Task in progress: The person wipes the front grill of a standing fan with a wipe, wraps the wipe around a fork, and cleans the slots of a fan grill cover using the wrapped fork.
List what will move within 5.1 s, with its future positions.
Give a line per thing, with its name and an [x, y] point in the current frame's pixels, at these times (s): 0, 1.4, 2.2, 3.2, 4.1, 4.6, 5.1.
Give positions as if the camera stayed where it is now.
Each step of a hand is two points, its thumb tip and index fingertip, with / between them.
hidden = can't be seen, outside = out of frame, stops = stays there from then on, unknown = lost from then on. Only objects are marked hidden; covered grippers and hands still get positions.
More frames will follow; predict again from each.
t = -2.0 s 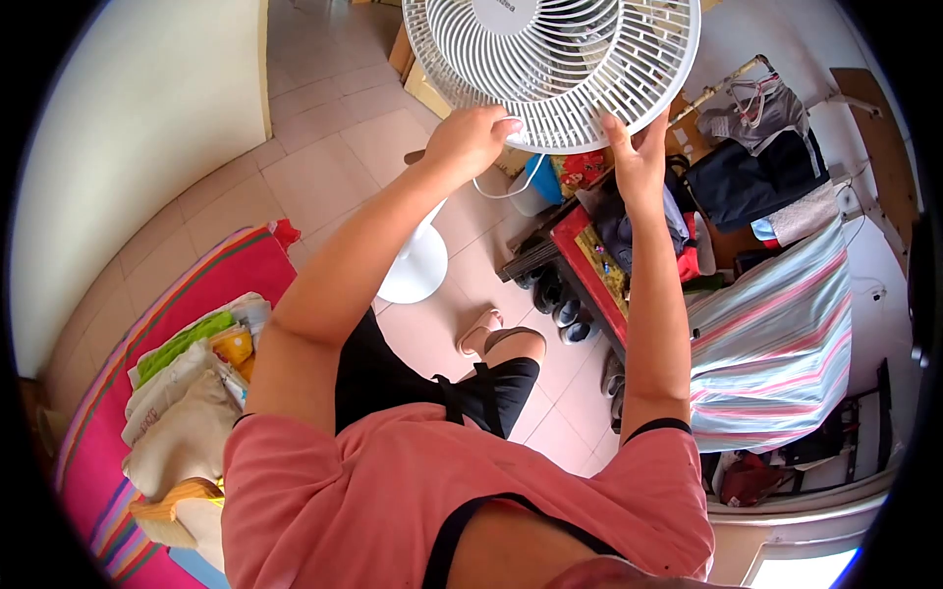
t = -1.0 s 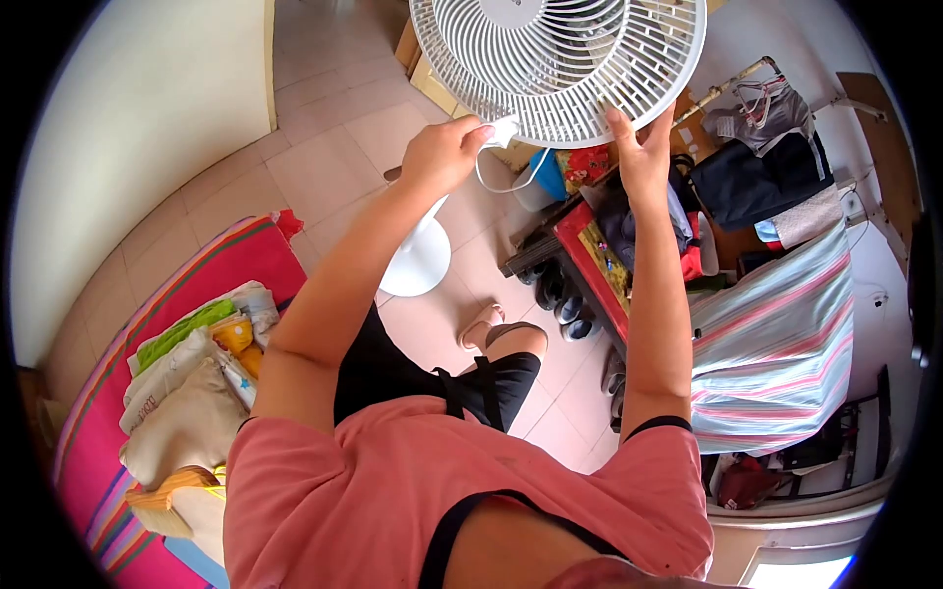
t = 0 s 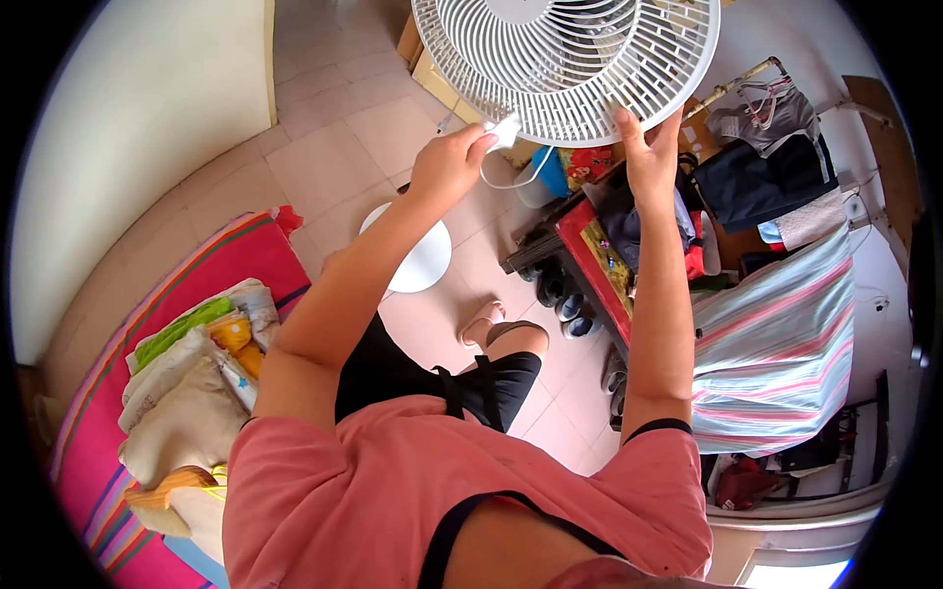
white wipe: [502, 131] [513, 123] [491, 117] [507, 113] [489, 140] [496, 132] [505, 127]
metal fork: [411, 184] [430, 161] [392, 170] [423, 166] [391, 164] [397, 150] [422, 159]
left hand: [494, 138]/[479, 147] [514, 122]/[501, 129] [481, 125]/[465, 130] [502, 120]/[490, 126] [477, 136]/[464, 141] [486, 129]/[474, 134] [502, 121]/[490, 128]

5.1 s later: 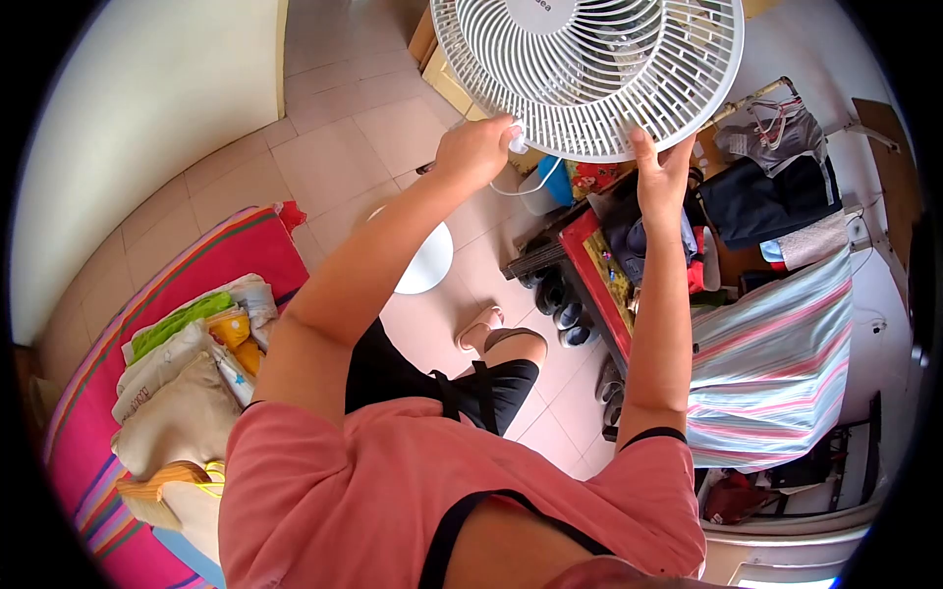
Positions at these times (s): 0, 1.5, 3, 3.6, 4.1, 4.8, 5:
white wipe: [517, 137] [516, 258] [501, 136] [511, 114] [501, 127] [498, 107] [504, 104]
metal fork: [432, 165] [484, 293] [399, 186] [414, 147] [408, 148] [399, 149] [405, 142]
left hand: [515, 131]/[502, 137] [500, 247]/[506, 271] [492, 146]/[484, 144] [505, 118]/[499, 118] [491, 139]/[489, 132] [488, 113]/[478, 120] [495, 108]/[487, 115]
right hand: [632, 127]/[681, 102] [520, 245]/[514, 229] [514, 334]/[527, 318] [508, 348]/[527, 333] stops

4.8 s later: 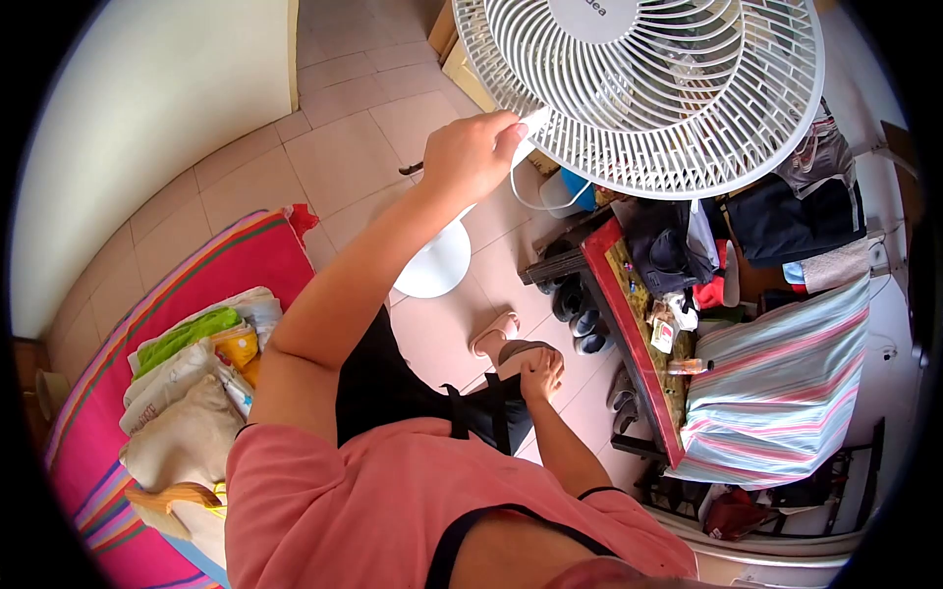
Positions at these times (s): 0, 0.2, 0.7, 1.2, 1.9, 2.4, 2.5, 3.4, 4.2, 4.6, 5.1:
white wipe: [533, 122] [540, 119] [538, 144] [520, 131] [520, 127] [490, 286] [496, 299] [455, 288] [476, 313] [505, 336] [478, 328]
metal fork: [418, 166] [425, 159] [438, 203] [417, 186] [453, 228] [478, 258] [484, 269] [554, 387] [541, 344] [524, 345] [502, 346]
left hand: [522, 129]/[509, 136] [530, 124]/[520, 130] [527, 160]/[522, 159] [508, 138]/[502, 138] [510, 138]/[503, 134] [480, 275]/[491, 278] [496, 295]/[503, 292] [410, 239]/[463, 242] [452, 276]/[460, 265] [537, 311]/[531, 302] [511, 273]/[475, 292]
right hand: [526, 364]/[545, 350] [525, 363]/[544, 350] [526, 364]/[545, 349] [526, 364]/[546, 349] [527, 363]/[547, 349] [505, 340]/[498, 319] [486, 342]/[481, 324] [533, 374]/[537, 359] [520, 327]/[512, 335] [520, 321]/[515, 299] [504, 342]/[500, 338]

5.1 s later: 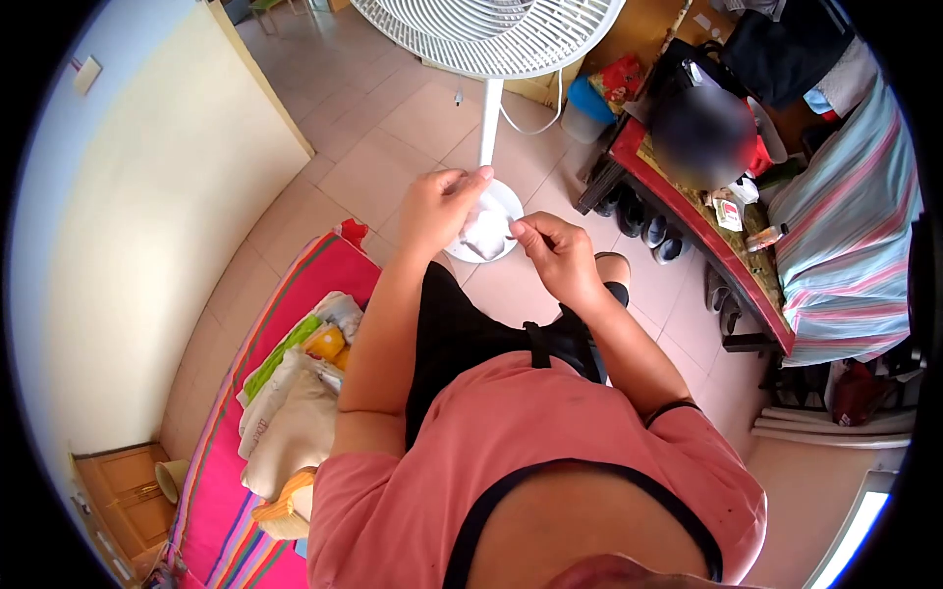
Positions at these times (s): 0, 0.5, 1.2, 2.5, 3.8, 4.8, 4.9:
white wipe: [485, 228] [496, 218] [490, 211] [493, 233] [493, 207] [499, 217] [496, 219]
metal fork: [513, 237] hidden hidden [516, 208] [543, 209] [548, 236] hidden
left hand: [486, 171]/[473, 203] [495, 199]/[492, 170] [465, 191]/[476, 179] [464, 179]/[476, 185] [465, 175]/[473, 178] [489, 176]/[484, 181] [477, 176]/[477, 178]
right hand: [510, 231]/[512, 233] [510, 225]/[511, 181] [519, 221]/[525, 202] [494, 216]/[503, 209] [546, 215]/[541, 206] [517, 229]/[525, 209] [521, 228]/[529, 195]

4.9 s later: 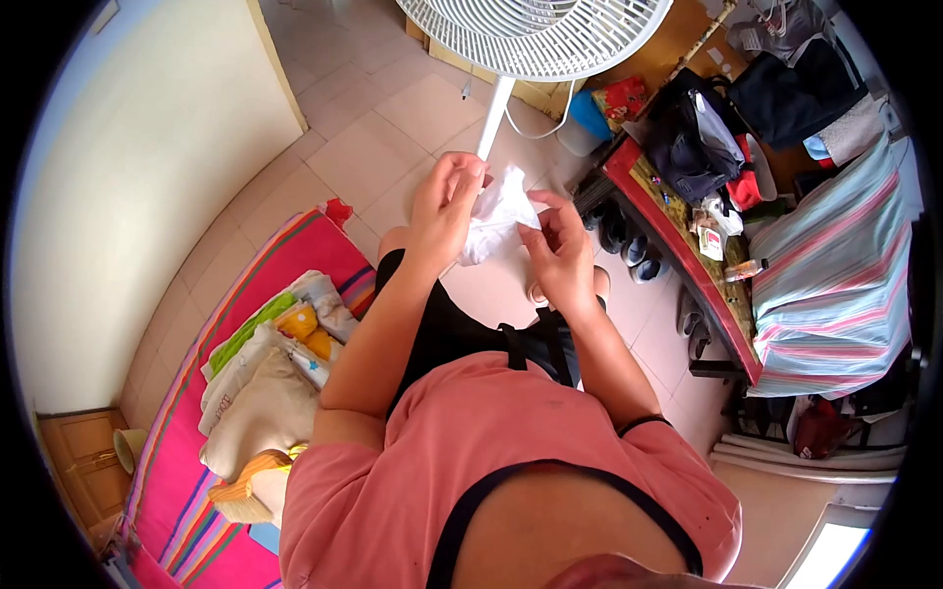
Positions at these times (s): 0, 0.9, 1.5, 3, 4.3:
white wipe: [498, 215] [499, 233] [500, 223] [505, 234] [520, 248]
metal fork: hidden hidden hidden [539, 265] [544, 291]
left hand: [488, 169]/[485, 171] [481, 186]/[502, 182] [480, 184]/[499, 194] [489, 200]/[490, 198] [511, 218]/[510, 209]
right hand: [520, 228]/[533, 196] [523, 228]/[525, 206] [527, 225]/[527, 218] [537, 236]/[527, 234] [546, 239]/[535, 221]

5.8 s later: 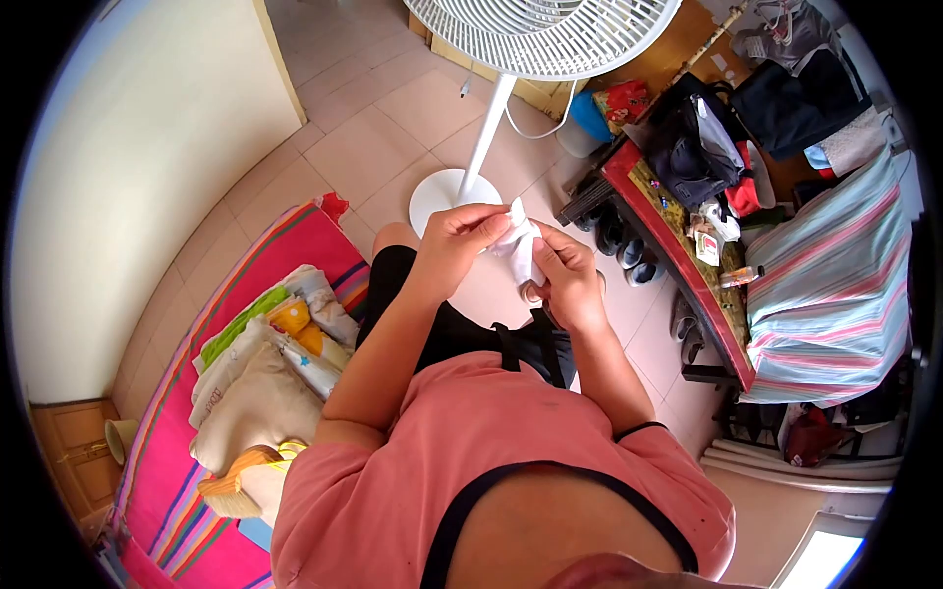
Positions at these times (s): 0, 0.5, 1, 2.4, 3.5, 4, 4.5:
white wipe: [519, 246] [523, 258] [517, 239] [523, 210] [533, 79] [536, 107] [541, 133]
metal fork: [539, 287] [534, 296] [517, 276] [522, 250] [523, 96] [525, 121] [526, 147]
left hand: [505, 215]/[511, 218] [507, 224]/[523, 218] [502, 217]/[501, 205] [516, 186]/[534, 210] [525, 76]/[536, 97] [527, 112]/[530, 110] [530, 129]/[534, 129]
right hand: [536, 243]/[518, 228] [528, 252]/[499, 244] [547, 211]/[506, 233] [530, 208]/[517, 241] [565, 94]/[568, 83] [537, 121]/[543, 110] [547, 118]/[542, 114]

